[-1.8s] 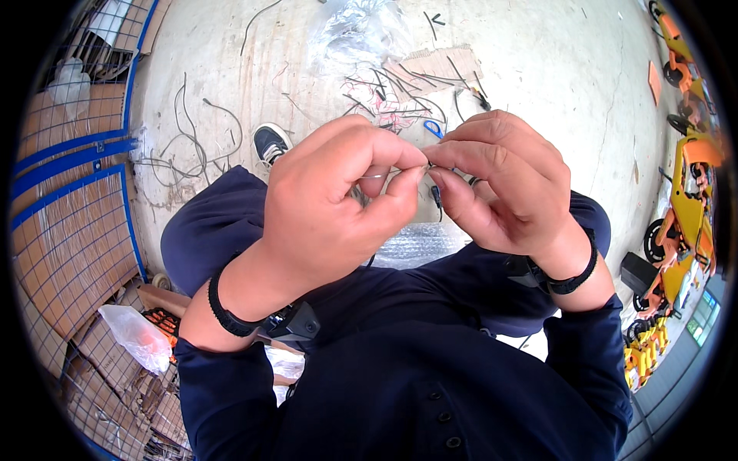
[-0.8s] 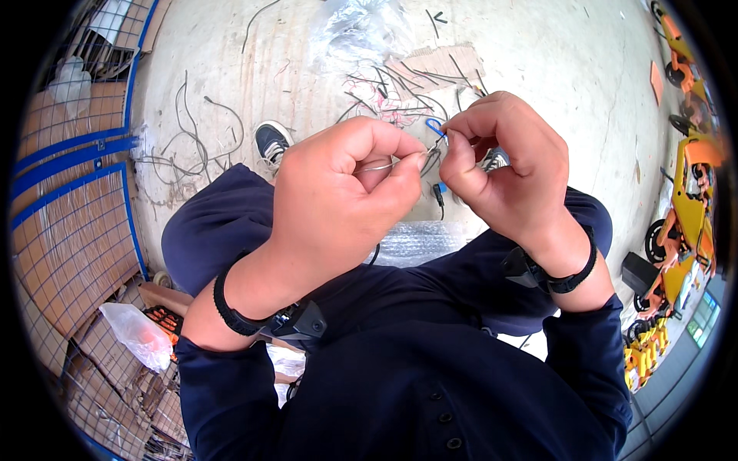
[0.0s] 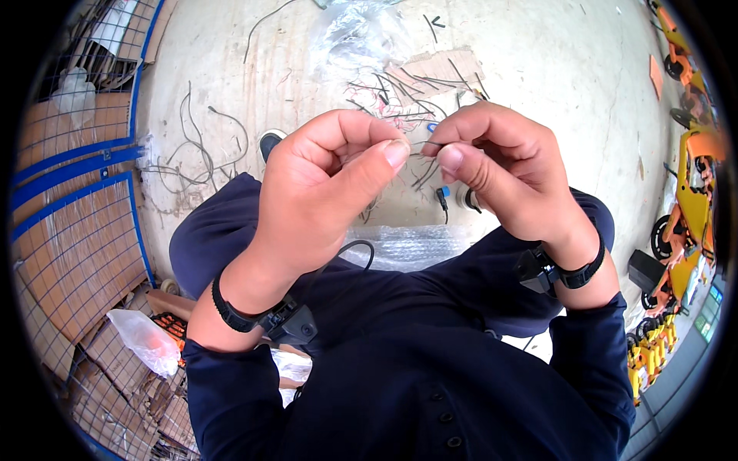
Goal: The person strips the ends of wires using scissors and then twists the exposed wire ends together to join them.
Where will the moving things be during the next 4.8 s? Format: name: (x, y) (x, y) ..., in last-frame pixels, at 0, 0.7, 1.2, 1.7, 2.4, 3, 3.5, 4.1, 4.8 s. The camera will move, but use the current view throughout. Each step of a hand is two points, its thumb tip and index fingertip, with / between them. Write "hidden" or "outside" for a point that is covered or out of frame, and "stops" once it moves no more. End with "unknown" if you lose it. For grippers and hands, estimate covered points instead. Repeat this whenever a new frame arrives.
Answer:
thin black wire: (416, 149) (432, 173) (436, 182) (441, 194) (439, 180) (428, 150) (421, 148) (432, 156) (435, 160)
left hand: (394, 154)/(399, 141) (411, 181)/(414, 168) (418, 191)/(412, 185) (429, 201)/(419, 193) (426, 187)/(424, 180) (411, 150)/(417, 149) (412, 160)/(413, 156) (419, 170)/(417, 159) (420, 172)/(420, 159)
right hand: (449, 158)/(433, 147) (452, 178)/(445, 178) (453, 180)/(450, 188) (456, 190)/(456, 199) (457, 181)/(454, 186) (448, 152)/(446, 133) (437, 159)/(436, 143) (442, 158)/(443, 152) (448, 159)/(450, 160)

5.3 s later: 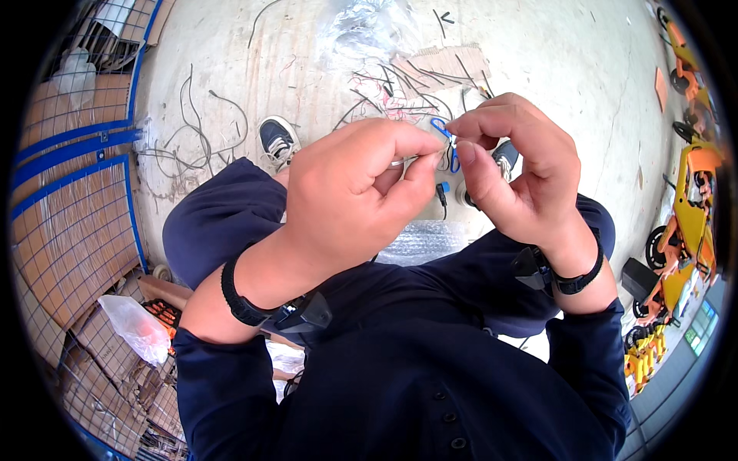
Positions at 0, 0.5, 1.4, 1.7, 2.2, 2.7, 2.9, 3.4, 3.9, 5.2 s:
thin black wire: (439, 151) (448, 152) (450, 100) (445, 141) (442, 157) (444, 175) (445, 177) (440, 166) (430, 168) (403, 133)
left hand: (425, 157)/(427, 145) (429, 165)/(437, 156) (412, 154)/(454, 114) (432, 153)/(446, 109) (422, 147)/(429, 138) (428, 161)/(434, 147) (434, 165)/(439, 151) (429, 152)/(432, 142) (421, 150)/(423, 139) (372, 105)/(396, 117)
right hand: (467, 152)/(468, 140) (465, 151)/(465, 144) (472, 128)/(447, 111) (474, 154)/(452, 153) (456, 179)/(443, 174) (463, 181)/(441, 187) (461, 183)/(442, 189) (452, 178)/(437, 179) (439, 188)/(421, 176) (434, 152)/(414, 172)

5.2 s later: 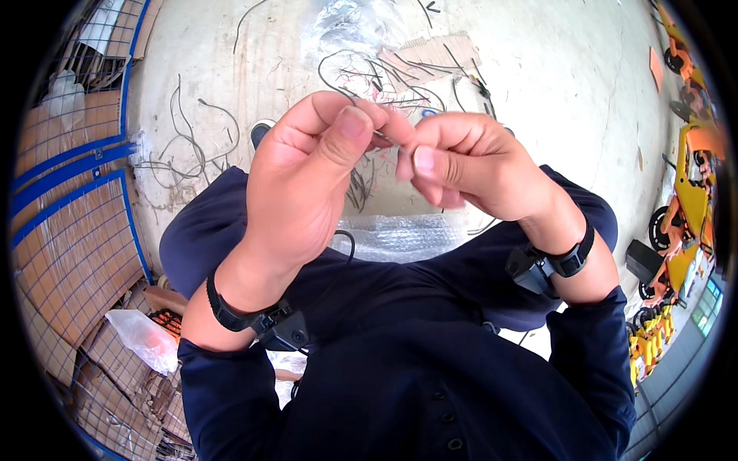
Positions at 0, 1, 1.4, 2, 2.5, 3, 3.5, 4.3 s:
thin black wire: (382, 135) (375, 133) (389, 99) (422, 143) (423, 146) (422, 132) (435, 149) (427, 131)
blue-handled scissors: (429, 114) (439, 133) (483, 63) (448, 171) (450, 169) (469, 153) (456, 179) (494, 125)
left hand: (344, 109)/(372, 120) (371, 127)/(370, 144) (376, 105)/(387, 113) (403, 138)/(440, 123) (410, 146)/(435, 136) (409, 146)/(427, 140) (413, 163)/(440, 148) (395, 154)/(424, 137)
right hand: (417, 152)/(398, 174) (443, 140)/(450, 133) (484, 61)/(485, 69) (457, 163)/(470, 169) (449, 157)/(476, 165) (464, 142)/(481, 155) (452, 169)/(479, 180) (489, 118)/(498, 138)

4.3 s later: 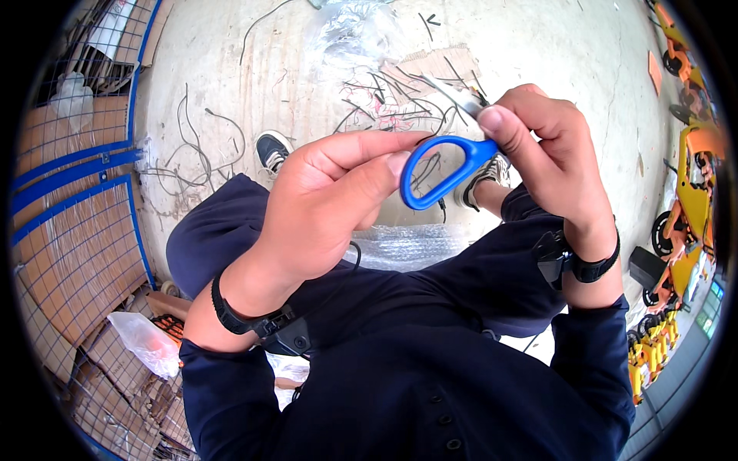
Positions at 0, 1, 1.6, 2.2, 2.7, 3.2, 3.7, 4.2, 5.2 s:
thin black wire: (420, 141) (425, 154) (426, 145) (423, 154) (423, 151) (428, 149) (421, 161) (422, 147) (412, 131)
blue-handled scissors: (484, 134) (450, 185) (456, 182) (472, 144) (450, 185) (456, 183) (493, 123) (454, 183) (459, 170)
left hand: (390, 162)/(418, 146) (411, 171)/(427, 157) (412, 167)/(426, 161) (408, 166)/(422, 154) (407, 168)/(426, 149) (414, 170)/(429, 159) (405, 168)/(420, 149) (404, 163)/(426, 144) (402, 151)/(418, 139)
right hand: (477, 127)/(488, 146) (446, 177)/(467, 185) (448, 174)/(470, 182) (472, 128)/(481, 144) (442, 179)/(464, 184) (448, 176)/(469, 181) (488, 118)/(492, 131) (452, 177)/(466, 175) (452, 158)/(463, 164)

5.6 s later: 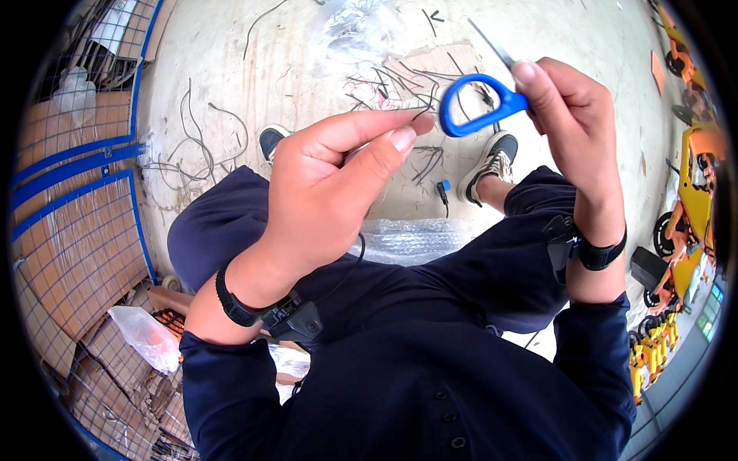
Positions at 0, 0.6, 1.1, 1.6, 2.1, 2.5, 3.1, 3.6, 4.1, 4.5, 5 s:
thin black wire: (416, 118) (424, 122) (422, 124) (421, 122) (423, 124) (414, 125) (437, 141) (445, 151) stops
blue-handled scissors: (518, 92) (460, 159) (479, 123) (462, 163) (459, 163) (481, 122) (504, 118) (508, 127) (523, 151) (524, 156) (517, 139)
left hand: (402, 140)/(414, 127) (415, 143)/(432, 131) (403, 142)/(415, 122) (410, 141)/(430, 119) (410, 141)/(433, 127) (400, 143)/(422, 126) (415, 160)/(424, 151) (419, 159)/(424, 146) (417, 164)/(430, 156) (417, 165)/(423, 155) (417, 170)/(417, 162)
right hand: (508, 78)/(509, 103) (453, 150)/(472, 160) (473, 112)/(484, 132) (455, 153)/(468, 160) (449, 153)/(474, 162) (481, 106)/(483, 124) (451, 137)/(444, 137) (459, 150)/(456, 155) (461, 167)/(460, 149) (460, 171)/(459, 153) (469, 142)/(460, 108)

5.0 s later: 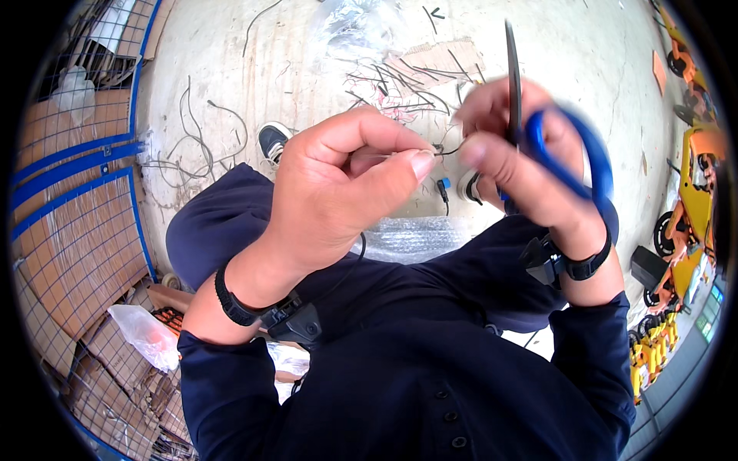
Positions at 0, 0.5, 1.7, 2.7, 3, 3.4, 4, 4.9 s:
thin black wire: (443, 152) (360, 124) (455, 90) (440, 93) (433, 94) (430, 98) (433, 95) (422, 96)
blue-handled scissors: (520, 136) (451, 129) (430, 122) stops
left hand: (417, 167)/(418, 158) (343, 137)/(345, 124) (423, 113)/(441, 80) (413, 97)/(422, 67) (404, 101)/(424, 75) (396, 104)/(419, 89) (413, 102)/(418, 80) (399, 103)/(406, 85)
right hand: (471, 138)/(462, 103) (454, 133)/(456, 126) (449, 113)/(427, 97) (459, 114)/(448, 100) (452, 120)/(447, 101) (447, 123)/(445, 111) (452, 121)/(450, 101) (451, 119)/(439, 107)

